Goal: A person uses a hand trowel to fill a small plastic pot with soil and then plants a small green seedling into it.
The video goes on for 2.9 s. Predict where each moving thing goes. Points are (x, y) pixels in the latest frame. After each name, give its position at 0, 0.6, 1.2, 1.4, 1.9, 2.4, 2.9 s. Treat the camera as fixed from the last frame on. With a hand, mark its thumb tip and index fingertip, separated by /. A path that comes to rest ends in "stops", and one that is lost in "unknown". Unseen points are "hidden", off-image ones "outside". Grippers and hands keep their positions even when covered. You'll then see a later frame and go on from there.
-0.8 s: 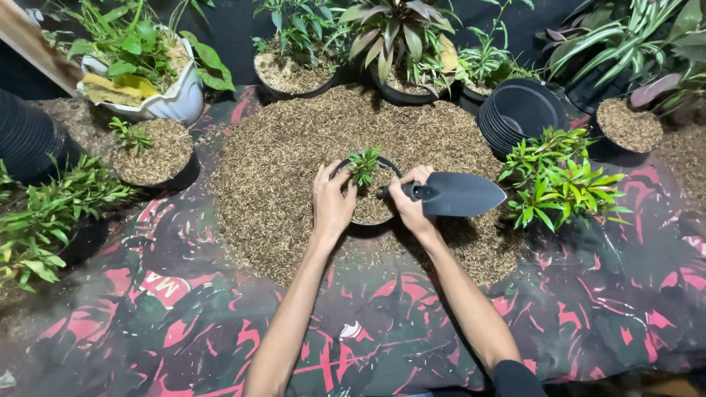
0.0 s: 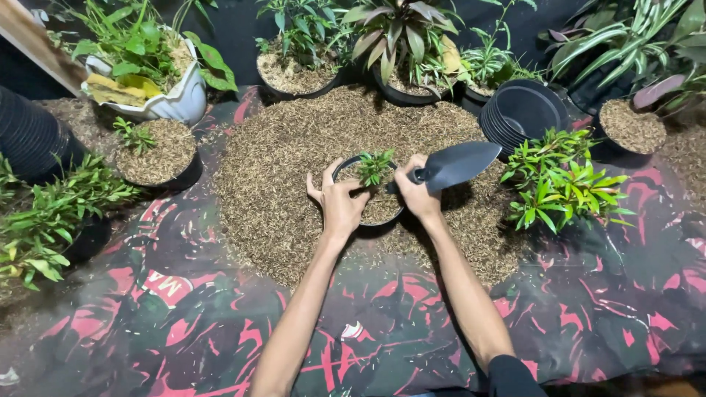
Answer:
black hand trowel: (448, 169) (449, 193) (454, 180) (451, 189) (459, 165) (396, 157) (387, 97)
right hand: (400, 168)/(407, 178) (397, 182)/(404, 195) (402, 170)/(409, 181) (398, 175)/(404, 187) (395, 161)/(398, 168) (418, 180)/(417, 161) (398, 121)/(392, 105)

